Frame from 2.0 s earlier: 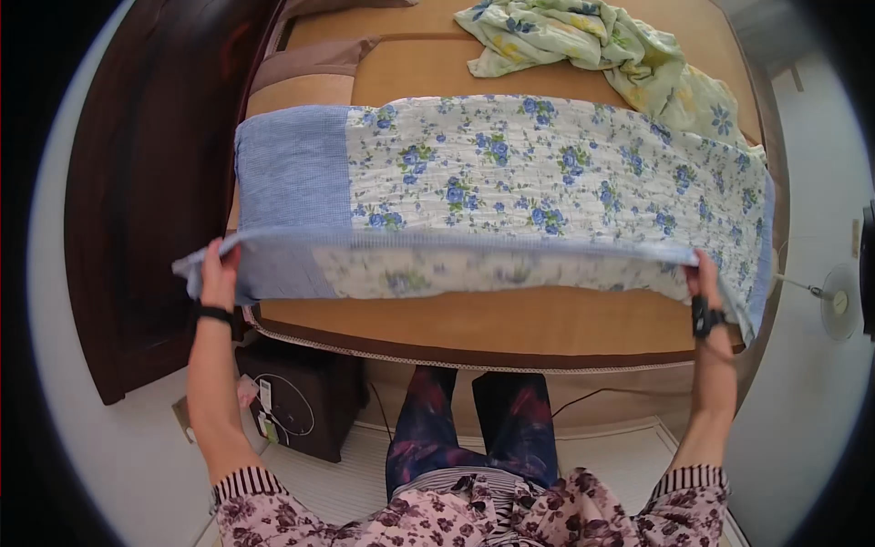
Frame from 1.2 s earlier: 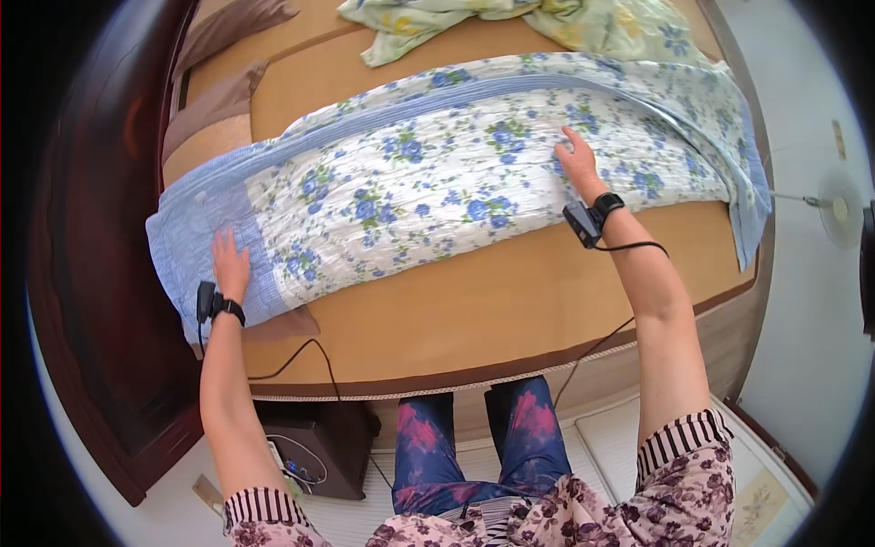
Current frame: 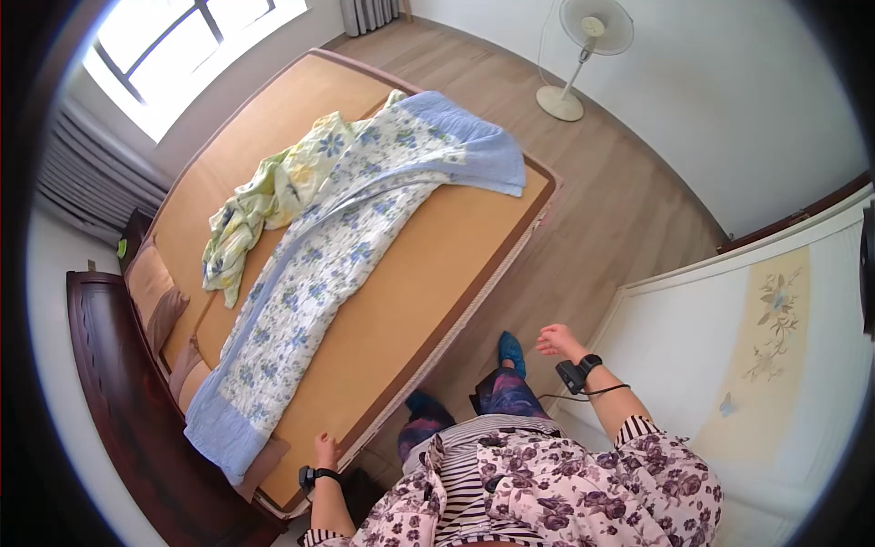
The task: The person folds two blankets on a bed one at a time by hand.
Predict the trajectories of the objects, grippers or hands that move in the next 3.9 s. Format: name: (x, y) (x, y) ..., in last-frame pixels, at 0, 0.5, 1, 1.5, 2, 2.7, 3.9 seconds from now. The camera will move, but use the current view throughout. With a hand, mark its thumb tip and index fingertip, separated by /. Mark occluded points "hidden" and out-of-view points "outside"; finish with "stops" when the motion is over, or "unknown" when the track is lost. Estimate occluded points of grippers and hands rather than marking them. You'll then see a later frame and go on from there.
blue and white floral quilt: (328, 246) (328, 246) (328, 246) (328, 246) (328, 246) (427, 208) (448, 145)
left hand: (332, 438)/(327, 432) (425, 377)/(419, 376) (473, 295)/(469, 295) (513, 246)/(504, 249) (588, 206)/(583, 210) (560, 201)/(553, 219) (502, 79)/(491, 84)
right hand: (544, 335)/(542, 333) (620, 267)/(616, 270) (645, 219)/(641, 223) (652, 175)/(649, 180) (631, 106)/(630, 111) (551, 82)/(553, 87) (481, 97)/(474, 104)

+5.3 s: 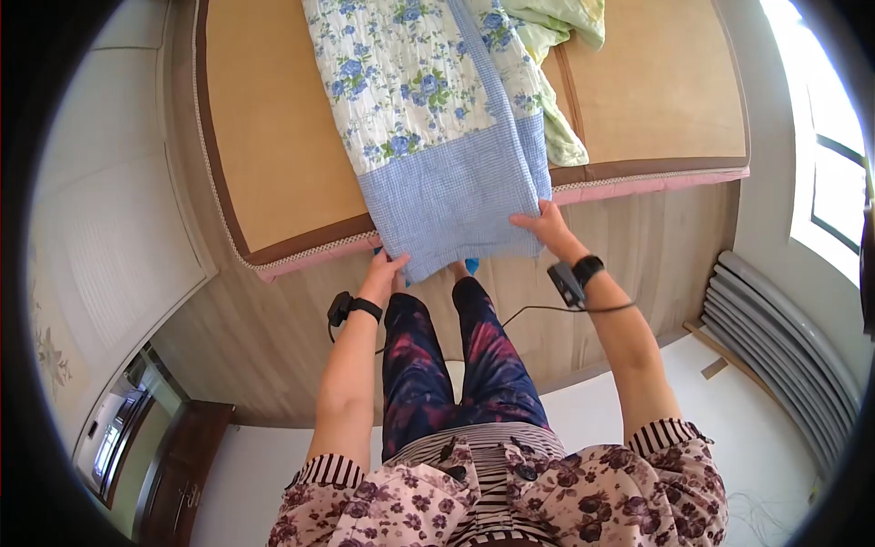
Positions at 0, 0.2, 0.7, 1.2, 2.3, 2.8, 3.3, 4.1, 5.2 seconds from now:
blue and white floral quilt: (424, 89) (423, 87) (404, 41) (356, 43) outside outside stops
left hand: (408, 256)/(402, 245) (406, 264)/(403, 254) (393, 288)/(391, 270) (361, 355)/(355, 339) (190, 128)/(214, 122) (250, 242)/(261, 241) (230, 358)/(234, 358) (152, 285)/(156, 285) (102, 94)/(109, 88)
right hand: (517, 218)/(520, 207) (533, 217)/(542, 208) (519, 221)/(514, 212) (524, 283)/(516, 267) (494, 36)/(477, 27) (436, 177)/(430, 191) (425, 308)/(417, 312) (243, 290)/(245, 292) (181, 101)/(179, 105)

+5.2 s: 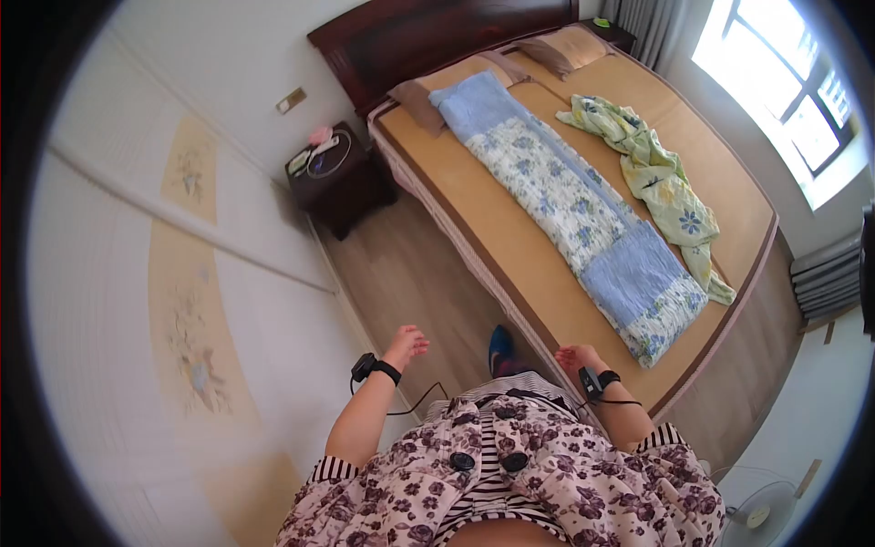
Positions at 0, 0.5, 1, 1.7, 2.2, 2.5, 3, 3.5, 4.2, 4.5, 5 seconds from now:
blue and white floral quilt: (563, 205) (563, 205) (563, 205) (504, 117) (520, 139) (529, 153) (560, 139) (589, 193) (598, 220) stops
left hand: (419, 332)/(415, 327) (400, 207)/(399, 208) (438, 114)/(434, 115) (448, 77)/(444, 71) (436, 78)/(434, 87) (446, 84)/(442, 89) (533, 126)/(537, 119) (531, 172)/(540, 166) (588, 217)/(595, 207) (610, 241)/(608, 234) (615, 245)/(621, 233)
right hand: (566, 349)/(559, 352) (531, 235)/(524, 240) (479, 193)/(474, 195) (476, 146)/(489, 135) (481, 147)/(488, 135) (487, 142)/(496, 131) (518, 177)/(525, 172) (589, 234)/(595, 233) (656, 306)/(669, 324) (656, 322)/(650, 338) (652, 333)/(656, 345)

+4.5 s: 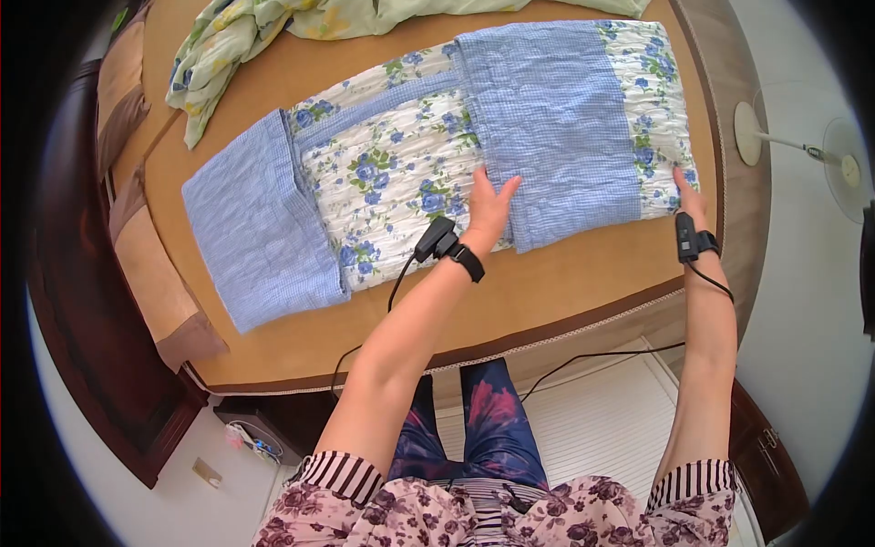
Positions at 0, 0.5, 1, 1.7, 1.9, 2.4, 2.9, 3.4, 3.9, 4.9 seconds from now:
blue and white floral quilt: (451, 157) (454, 167) (448, 177) (360, 199) (352, 210) (337, 214) (319, 225) (290, 238) (344, 210) (241, 284)
left hand: (514, 184)/(492, 170) (528, 183)/(504, 149) (534, 182)/(551, 156) (316, 216)/(323, 209) (322, 232)/(321, 217) (265, 303)/(238, 302) (234, 311)/(230, 307) (284, 291)/(256, 269) (339, 280)/(311, 239) (289, 305)/(296, 278)
right hand: (676, 170)/(681, 183) (685, 188)/(694, 182) (696, 185)/(690, 152) (354, 297)/(349, 247) (388, 296)/(384, 244) (307, 287)/(309, 254) (280, 277)/(269, 247) (349, 238)/(345, 208) (509, 205)/(521, 194) (223, 382)/(194, 318)

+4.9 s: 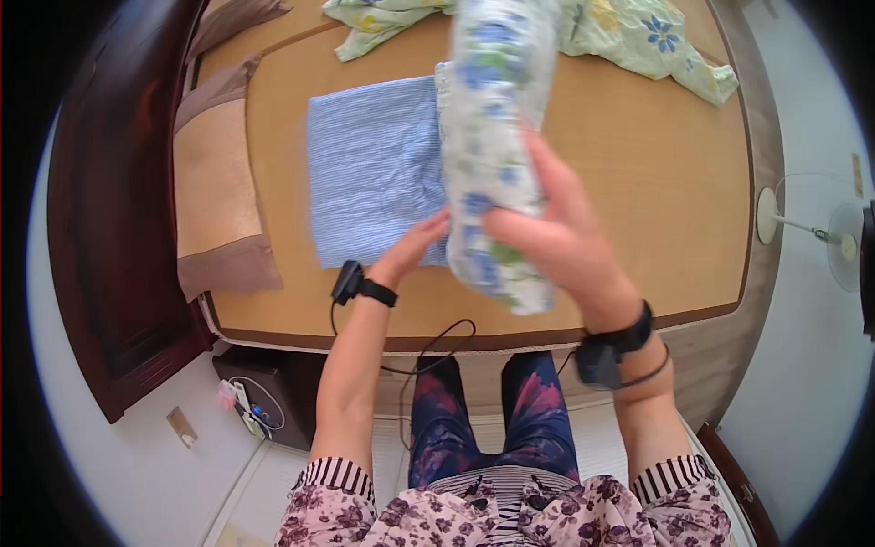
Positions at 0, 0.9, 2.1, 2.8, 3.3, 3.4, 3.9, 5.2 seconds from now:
blue and white floral quilt: (458, 164) (375, 170) (326, 178) (337, 148) (338, 153) (343, 150) (342, 153) (358, 168)
left hand: (446, 227)/(452, 206) (327, 217)/(331, 207) (296, 247)/(300, 196) (348, 215)/(324, 191) (307, 240)/(289, 212) (308, 234)/(294, 209) (310, 243)/(297, 211) (498, 389)/(495, 388)
right hand: (508, 218)/(506, 131) (456, 252)/(428, 221) (388, 173)/(390, 170) (439, 162)/(453, 157) (410, 197)/(417, 189) (414, 197)/(420, 190) (428, 200)/(448, 191) (670, 426)/(666, 425)

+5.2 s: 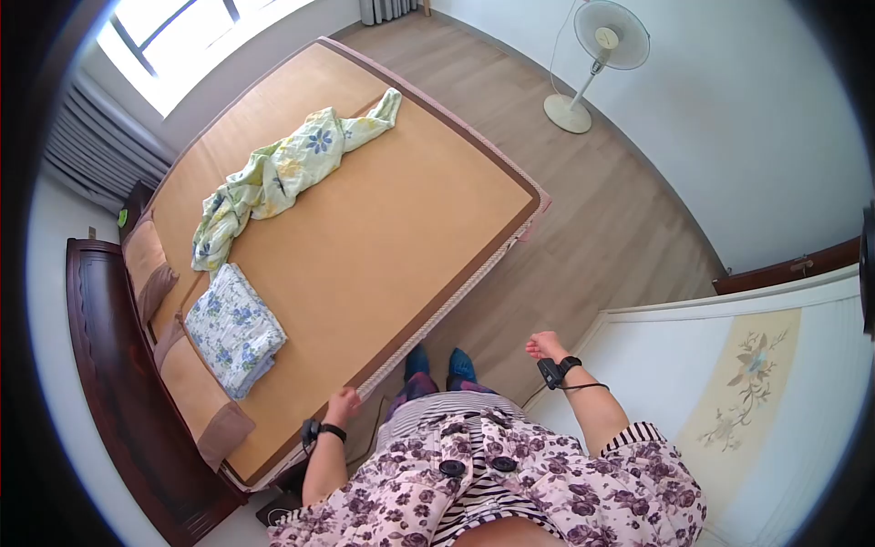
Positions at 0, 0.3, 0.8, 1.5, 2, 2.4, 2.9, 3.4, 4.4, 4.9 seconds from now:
light green floral blanket: (278, 175) (278, 175) (278, 175) (278, 175) (278, 175) (324, 194) (367, 67) (366, 79) (362, 58) (348, 79)
left hand: (355, 392)/(358, 395) (382, 341)/(384, 343) (396, 305)/(398, 308) (510, 204)/(496, 206) (448, 138)/(435, 144) (414, 132)/(406, 142) (466, 2)/(467, 2) outside (384, 13)/(380, 18) outside
right hand: (530, 336)/(529, 339) (552, 312)/(551, 315) (602, 299)/(597, 303) (635, 130)/(633, 134) (560, 73)/(561, 78) (529, 63)/(530, 67) (433, 22)/(437, 38) outside outside outside

